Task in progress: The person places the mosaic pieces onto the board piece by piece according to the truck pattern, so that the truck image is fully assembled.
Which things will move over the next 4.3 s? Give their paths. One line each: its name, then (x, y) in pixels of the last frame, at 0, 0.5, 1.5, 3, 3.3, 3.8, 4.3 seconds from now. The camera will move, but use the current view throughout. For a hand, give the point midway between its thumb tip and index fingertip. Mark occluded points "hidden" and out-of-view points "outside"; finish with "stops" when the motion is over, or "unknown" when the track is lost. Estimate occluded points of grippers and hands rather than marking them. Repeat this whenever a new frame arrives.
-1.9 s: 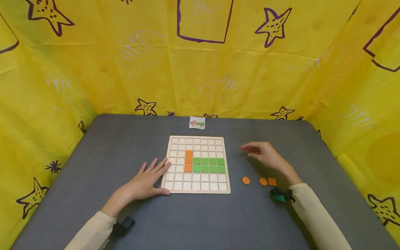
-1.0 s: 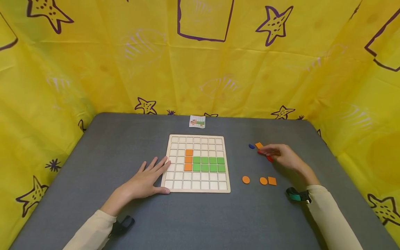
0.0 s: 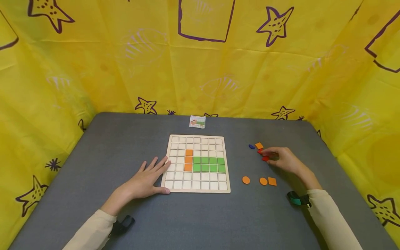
red quarter-circle tile: (266, 158) (259, 156) (240, 153) (204, 149) (198, 148) (189, 147) (183, 151)
right hand: (263, 159) (258, 157) (237, 154) (199, 149) (193, 148) (185, 147) (178, 152)

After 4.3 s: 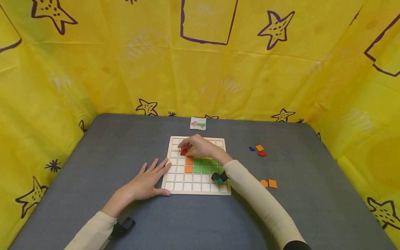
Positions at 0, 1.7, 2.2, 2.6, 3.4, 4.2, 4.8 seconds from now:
right hand: (179, 153) (190, 150) (199, 150) (207, 149) (225, 147) (245, 150) (259, 150)

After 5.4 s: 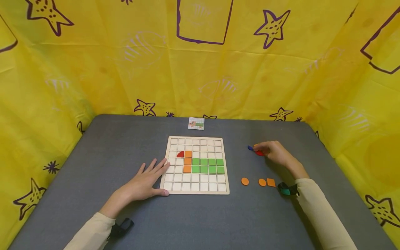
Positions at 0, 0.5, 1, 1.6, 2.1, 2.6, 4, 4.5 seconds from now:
red quarter-circle tile: (260, 153) (257, 155) (255, 153) (251, 152) (249, 150) (242, 148) (220, 149) (211, 151)
right hand: (259, 152) (255, 154) (251, 154) (248, 153) (245, 151) (237, 150) (214, 151) (205, 153)

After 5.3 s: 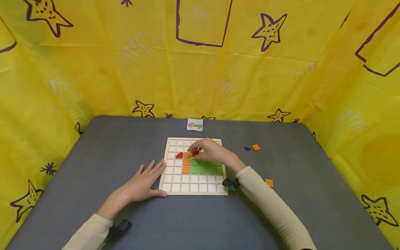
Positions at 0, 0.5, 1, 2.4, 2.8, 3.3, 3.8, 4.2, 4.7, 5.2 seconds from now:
red quarter-circle tile: (195, 153) (188, 157) (180, 157) (170, 162) stops
right hand: (188, 156) (181, 160) (173, 159) (162, 164) (169, 159) (180, 155) (195, 152) (207, 150) (221, 147) (237, 146)

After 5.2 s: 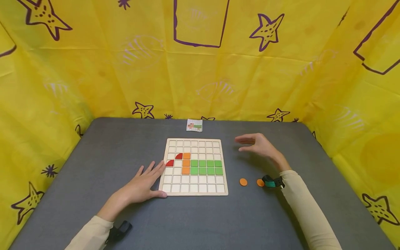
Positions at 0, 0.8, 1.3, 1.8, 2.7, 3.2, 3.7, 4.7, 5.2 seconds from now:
orange square tile: (255, 147) (255, 147) (255, 148) (255, 147) (252, 146) (242, 150) (232, 153) (209, 151) (199, 154)
right hand: (236, 146) (253, 144) (252, 147) (252, 146) (248, 146) (239, 150) (228, 153) (205, 151) (194, 154)

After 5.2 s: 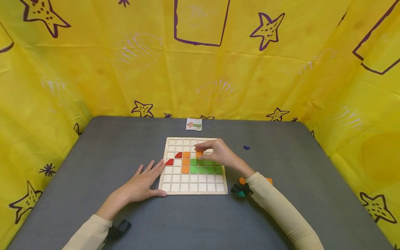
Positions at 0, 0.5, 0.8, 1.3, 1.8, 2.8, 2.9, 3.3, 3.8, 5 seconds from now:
orange square tile: (199, 153) (191, 155) (184, 159) (179, 165) (176, 169) stops
right hand: (194, 153) (185, 155) (177, 158) (171, 166) (169, 170) (183, 164) (185, 163) (194, 160) (209, 155) (246, 166)

